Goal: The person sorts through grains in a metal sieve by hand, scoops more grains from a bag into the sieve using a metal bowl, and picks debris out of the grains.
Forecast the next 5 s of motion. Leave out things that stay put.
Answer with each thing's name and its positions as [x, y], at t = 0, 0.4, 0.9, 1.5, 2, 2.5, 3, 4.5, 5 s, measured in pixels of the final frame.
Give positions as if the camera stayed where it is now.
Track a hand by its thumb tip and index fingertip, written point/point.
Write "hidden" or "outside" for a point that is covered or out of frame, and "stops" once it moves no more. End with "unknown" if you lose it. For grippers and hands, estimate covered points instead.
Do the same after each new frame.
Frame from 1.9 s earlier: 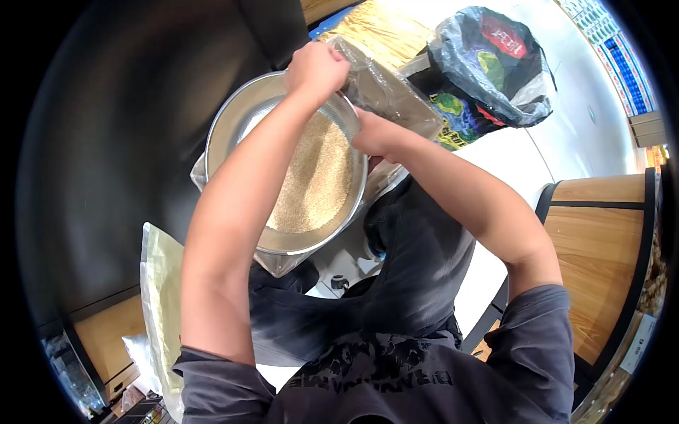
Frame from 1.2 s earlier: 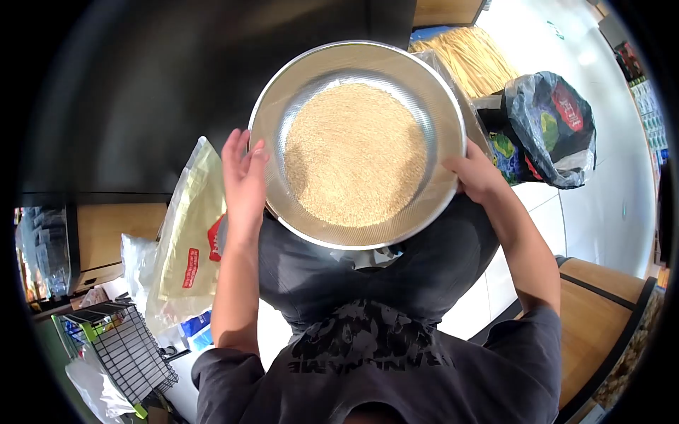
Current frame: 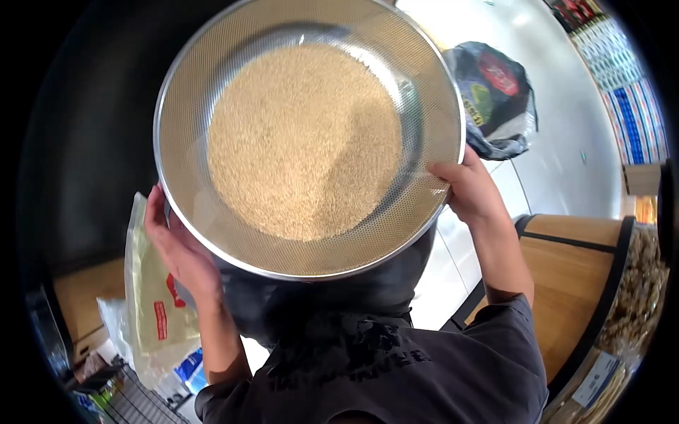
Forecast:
round metal mesh sieve: [309, 136] [503, 64] [540, 99] [528, 89] [538, 88] [538, 82] [535, 83] [538, 83] [533, 79]
left hand: [150, 224]/[153, 186] [378, 136]/[390, 117] [441, 100]/[460, 98] [439, 97]/[453, 104] [433, 98]/[454, 102] [444, 94]/[460, 99] [450, 94]/[462, 99] [449, 90]/[467, 95] [446, 91]/[467, 95]
right hand: [432, 166]/[429, 140] [572, 149]/[570, 141] [579, 170]/[579, 166] [582, 152]/[585, 144] [587, 147]/[594, 135] [585, 142]/[592, 128] [587, 143]/[598, 126] [591, 139]/[602, 126] [592, 137]/[603, 124]

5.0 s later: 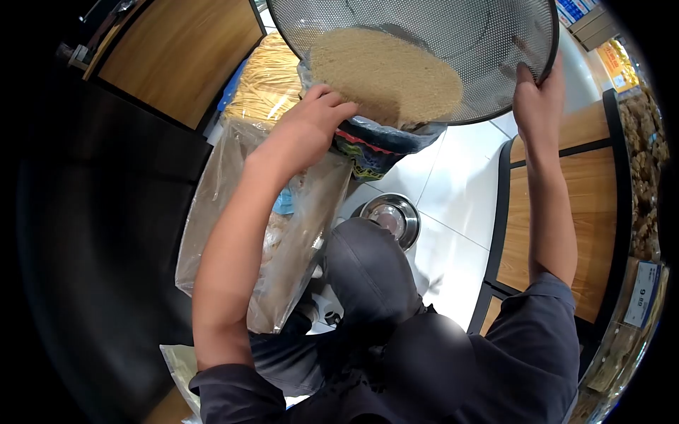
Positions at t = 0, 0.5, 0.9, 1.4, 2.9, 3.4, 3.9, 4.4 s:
round metal mesh sieve: [416, 36] [423, 46] [436, 54] [438, 64] [413, 46] [421, 58] [424, 67] [424, 72]
left hand: [326, 124]/[352, 109] [373, 96]/[375, 87] [427, 72]/[429, 62] [426, 73]/[425, 66] [250, 185]/[248, 180] [359, 88]/[357, 82] [363, 86]/[364, 78] [362, 87]/[362, 79]
right hand: [528, 61]/[535, 35] [527, 68]/[532, 41] [525, 72]/[546, 40] [531, 77]/[548, 37] [518, 72]/[525, 43] [521, 71]/[527, 49] [522, 75]/[524, 61] [517, 80]/[533, 35]

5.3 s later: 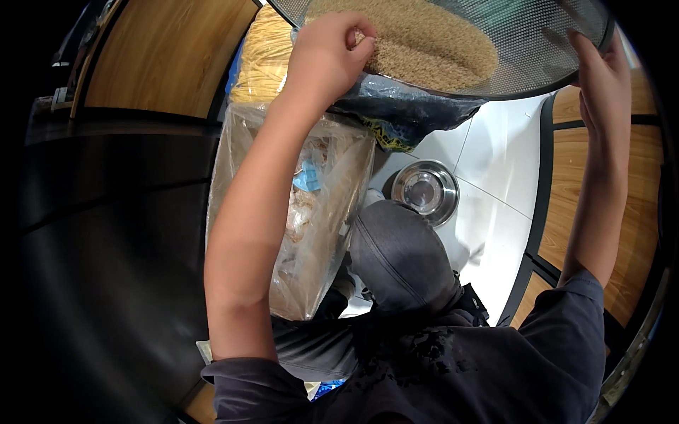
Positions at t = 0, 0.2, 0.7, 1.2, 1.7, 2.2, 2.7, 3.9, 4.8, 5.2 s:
round metal mesh sieve: [446, 22] [442, 19] [436, 14] [440, 0] [447, 1] [445, 2] [447, 1] [454, 20] stops
left hand: [369, 42]/[367, 35] [363, 26]/[361, 25] [345, 29]/[347, 27] [280, 185]/[276, 184] [385, 39]/[378, 11] [408, 71]/[412, 53] [409, 83]/[408, 61] [386, 46]/[402, 35] [370, 69]/[392, 46] [397, 57]/[402, 51]

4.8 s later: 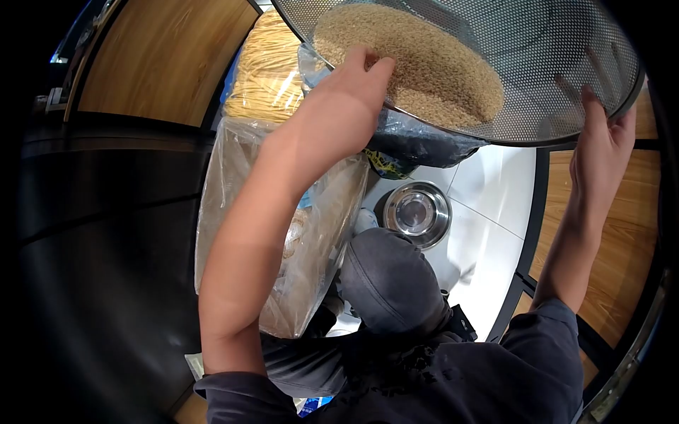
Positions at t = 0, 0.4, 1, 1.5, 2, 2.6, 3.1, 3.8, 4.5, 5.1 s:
round metal mesh sieve: [463, 46] [461, 47] [463, 46] [453, 25] [449, 23] [465, 24] [466, 8] [479, 14] [471, 10] [470, 13]
left hand: [366, 96]/[392, 72] [396, 82]/[402, 75] [404, 81]/[408, 76] [407, 52]/[406, 46] [373, 61]/[373, 46] [381, 123]/[382, 97] [362, 138]/[370, 133] [352, 142]/[367, 128] [353, 145]/[367, 131] [418, 69]/[423, 62]
right hand: [591, 86]/[596, 69] [590, 87]/[595, 70] [583, 89]/[593, 74] [587, 93]/[598, 64] [583, 92]/[597, 65] [596, 90]/[604, 66] [615, 102]/[623, 77] unknown

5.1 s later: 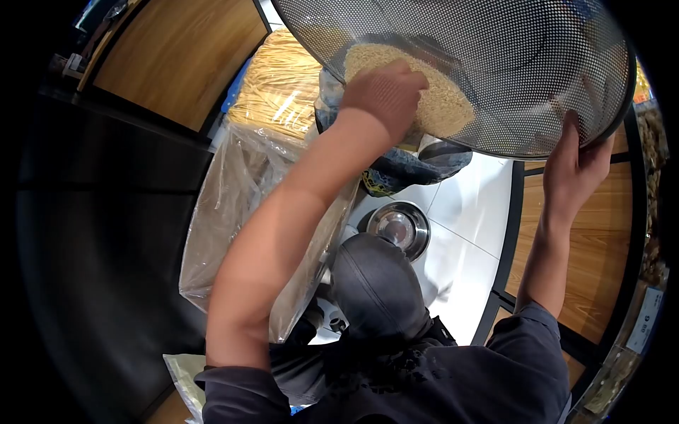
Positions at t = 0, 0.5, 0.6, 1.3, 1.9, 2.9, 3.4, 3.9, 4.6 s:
round metal mesh sieve: [458, 53] [454, 62] [454, 63] [452, 68] [451, 70] [449, 63] [453, 62] [446, 72] [452, 73]
left hand: [416, 94]/[419, 89] [411, 87]/[415, 83] [411, 87]/[414, 83] [411, 92]/[411, 87] [405, 74]/[403, 71] [409, 182]/[414, 177] [375, 102]/[400, 74] [360, 145]/[385, 138] [388, 140]/[412, 136]
right hand: [572, 114]/[581, 94] [565, 112]/[577, 94] [564, 110]/[575, 93] [564, 110]/[573, 93] [562, 111]/[572, 95] [561, 109]/[572, 91] [563, 108]/[569, 94] [561, 110]/[569, 98] [561, 120]/[567, 108]

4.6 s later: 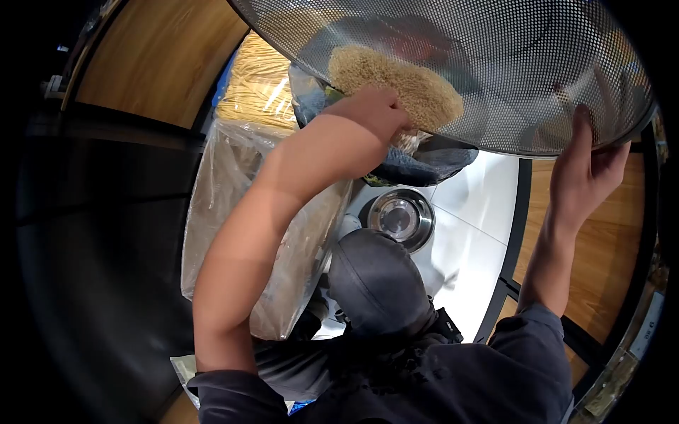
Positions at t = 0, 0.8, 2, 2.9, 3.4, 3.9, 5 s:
round metal mesh sieve: [450, 50] [449, 57] [444, 64] [439, 34] [436, 41] [435, 36] [435, 5]
left hand: [378, 131]/[407, 125] [412, 111]/[433, 104] [433, 96]/[434, 88] [446, 109]/[446, 100] [409, 77]/[406, 71] [404, 79]/[396, 77] [400, 216]/[413, 208]
right hand: [582, 110]/[588, 96] [581, 112]/[587, 101] [580, 108]/[586, 96] [575, 109]/[581, 94] [574, 109]/[578, 99] [571, 113]/[575, 101] [575, 109]/[587, 85]

